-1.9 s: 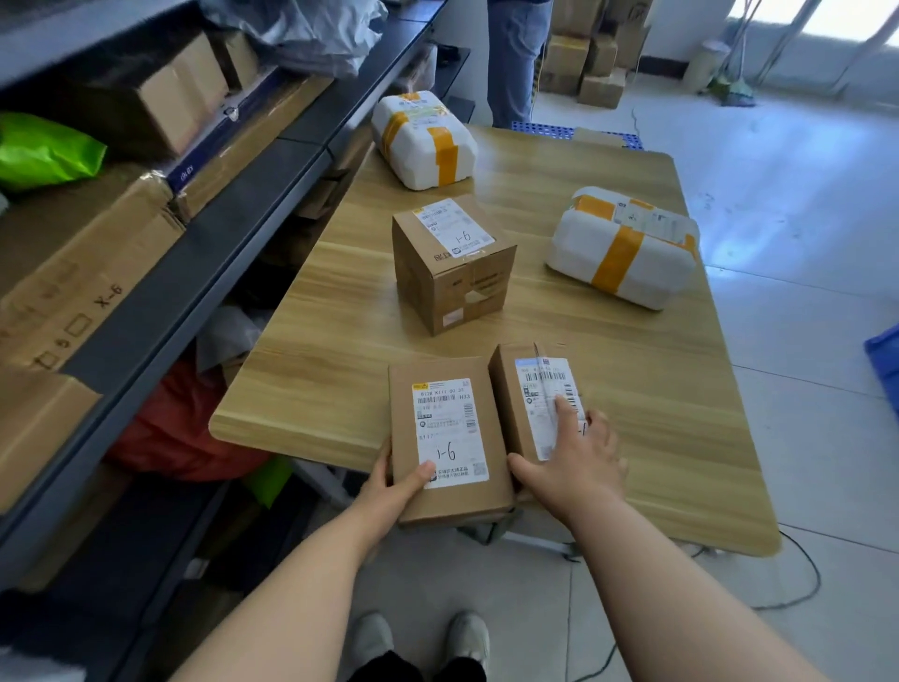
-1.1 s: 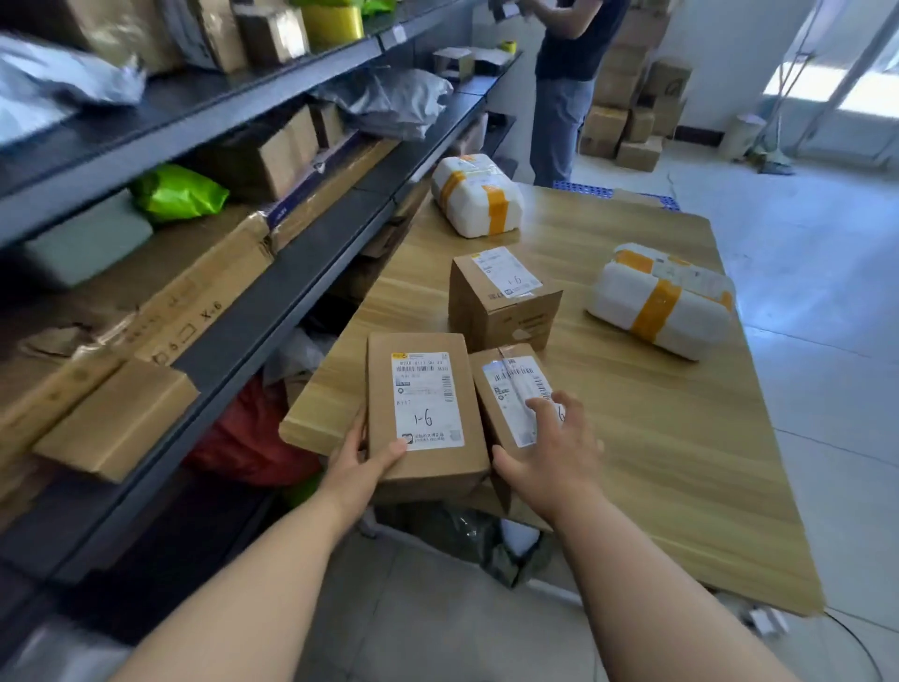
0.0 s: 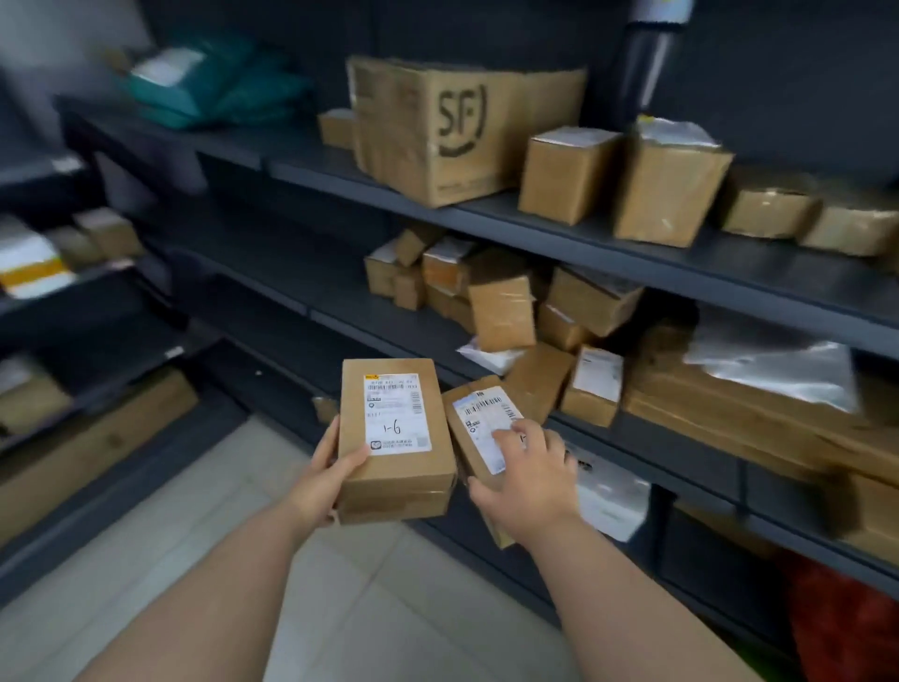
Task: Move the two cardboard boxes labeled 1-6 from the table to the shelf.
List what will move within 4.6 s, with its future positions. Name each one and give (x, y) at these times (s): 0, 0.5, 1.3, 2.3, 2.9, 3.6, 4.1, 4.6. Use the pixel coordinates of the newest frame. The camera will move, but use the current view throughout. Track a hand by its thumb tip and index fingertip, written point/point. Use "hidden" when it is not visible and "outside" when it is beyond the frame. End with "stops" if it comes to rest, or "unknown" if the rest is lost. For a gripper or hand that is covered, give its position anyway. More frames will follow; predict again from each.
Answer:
wide cardboard box labeled 1-6: (395, 436) (125, 380) outside outside outside outside outside outside
narrow cardboard box with white label: (490, 439) (221, 339) (37, 322) outside outside outside outside outside
left hand: (367, 442)/(342, 411) (81, 387)/(52, 380) outside outside outside outside outside outside
right hand: (468, 471)/(493, 426) (198, 362)/(224, 326) (16, 338)/(43, 309) outside outside outside outside outside

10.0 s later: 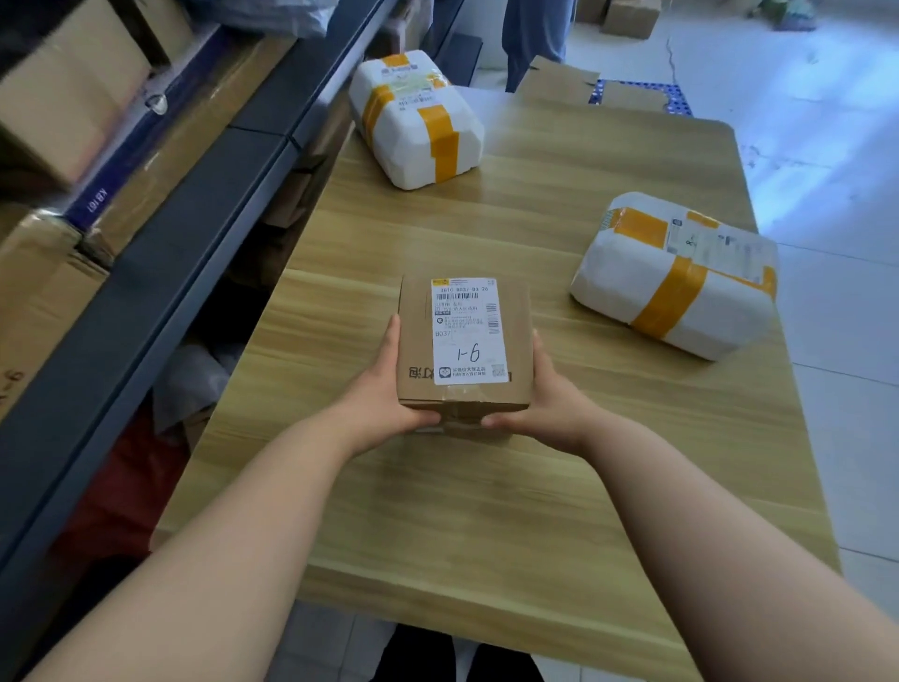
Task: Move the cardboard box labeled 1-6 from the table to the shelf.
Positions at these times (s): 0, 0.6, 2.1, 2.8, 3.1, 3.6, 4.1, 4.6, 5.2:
cube-shaped printed cardboard box labeled 1-6: (465, 349) (381, 359) hidden hidden hidden hidden hidden hidden hidden
left hand: (441, 420)/(390, 309) (399, 477)/(264, 353) unknown
right hand: (483, 426)/(532, 326) (449, 456)/(441, 295) unknown

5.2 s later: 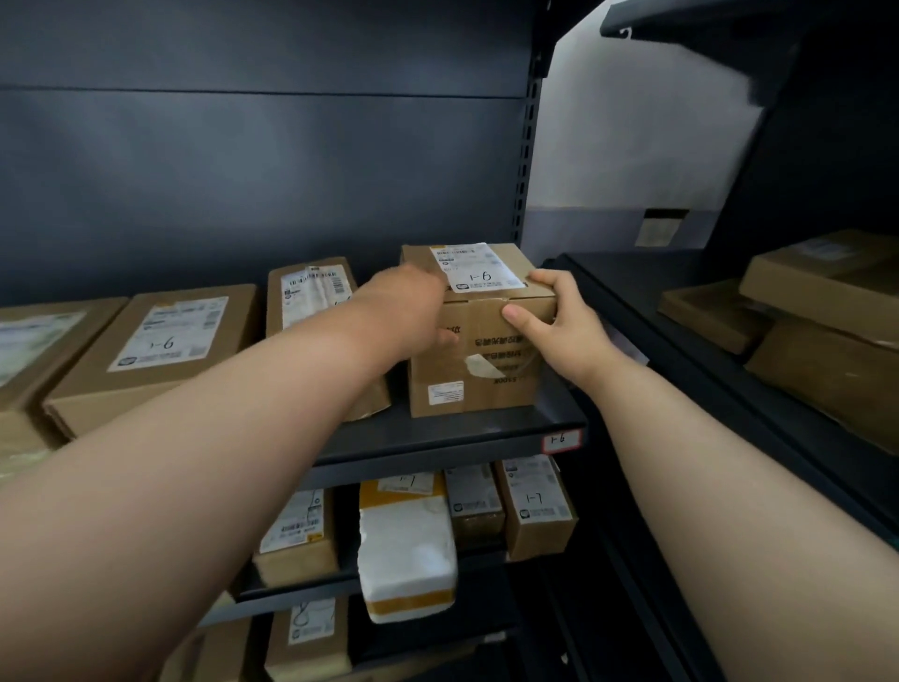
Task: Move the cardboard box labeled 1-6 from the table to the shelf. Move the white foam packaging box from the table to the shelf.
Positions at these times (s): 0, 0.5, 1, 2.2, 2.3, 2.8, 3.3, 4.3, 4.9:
cube-shaped printed cardboard box labeled 1-6: (473, 323) (447, 314) (441, 318) (440, 329) (440, 329) (440, 329) hidden hidden hidden
left hand: (460, 336)/(439, 291) (433, 315)/(421, 266) (414, 304)/(420, 254) outside/(402, 668) outside unknown
right hand: (507, 306)/(528, 271) (474, 301)/(492, 256) (454, 306)/(465, 261) outside/(516, 646) outside unknown

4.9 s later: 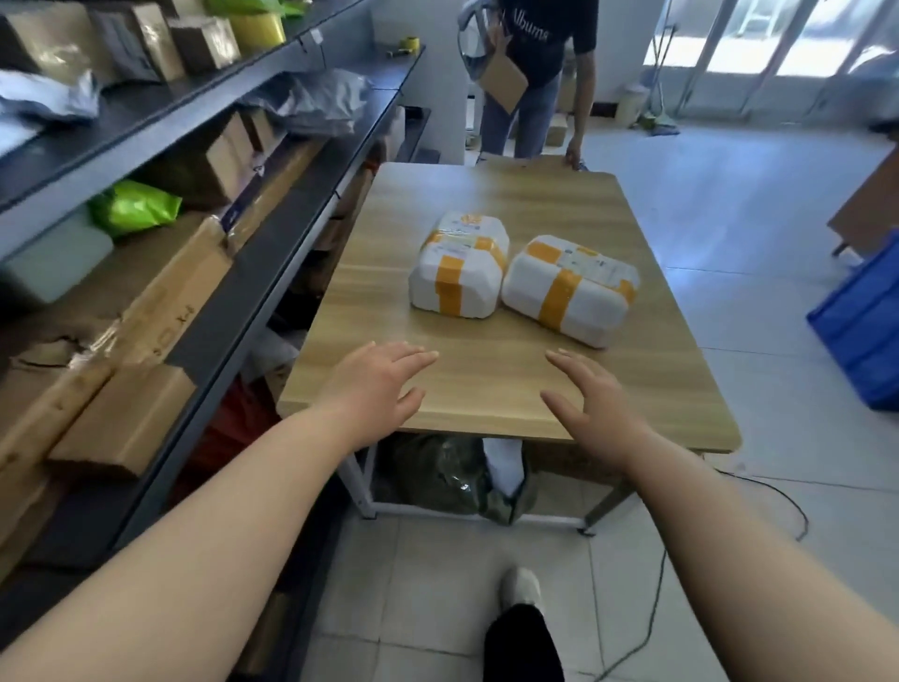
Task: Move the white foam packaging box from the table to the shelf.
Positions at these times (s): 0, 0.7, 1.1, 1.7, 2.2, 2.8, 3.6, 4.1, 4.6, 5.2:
white foam box with orange tape: (461, 264) (461, 264) (461, 264) (449, 273) (426, 279) (410, 311) (431, 342) (348, 527) outside hidden
left hand: (424, 383)/(437, 343) (462, 342)/(454, 320) (426, 283)/(422, 262) (402, 279)/(402, 263) (414, 279)/(413, 260) (385, 290)/(357, 269) (407, 324)/(381, 300) (299, 558)/(230, 561) unknown
right hand: (539, 392)/(543, 351) (539, 329)/(538, 311) (481, 273)/(486, 259) (450, 303)/(452, 286) (448, 265)/(449, 249) (426, 271)/(428, 257) (445, 313)/(449, 291) (356, 497)/(329, 453) outside unknown

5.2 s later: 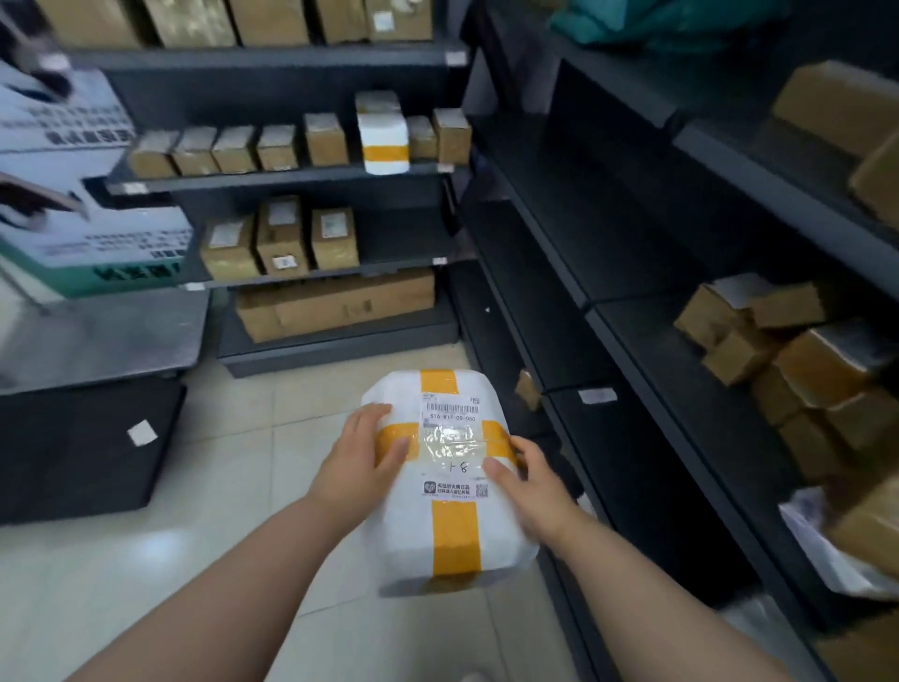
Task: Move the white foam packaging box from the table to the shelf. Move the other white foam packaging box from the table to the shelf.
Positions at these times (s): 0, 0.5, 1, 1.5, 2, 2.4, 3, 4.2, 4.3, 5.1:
white foam box with orange tape: (447, 475) (379, 349) (378, 294) (401, 252) (396, 232) (388, 235) (394, 244) (394, 244) (394, 244) hidden
left hand: (404, 435)/(389, 404) (336, 304)/(328, 289) (343, 253)/(334, 248) (376, 220)/(365, 221) (376, 224)/(368, 214) (371, 225)/(373, 215) (367, 212)/(367, 199) (476, 271)/(511, 268) (498, 313)/(538, 317) outside
right hand: (486, 458)/(501, 434) (402, 310)/(418, 305) (396, 257)/(412, 263) (419, 224)/(430, 229) (409, 214)/(419, 217) (400, 216)/(405, 218) (381, 216)/(382, 202) (495, 295)/(532, 293) (512, 341)/(556, 341) outside

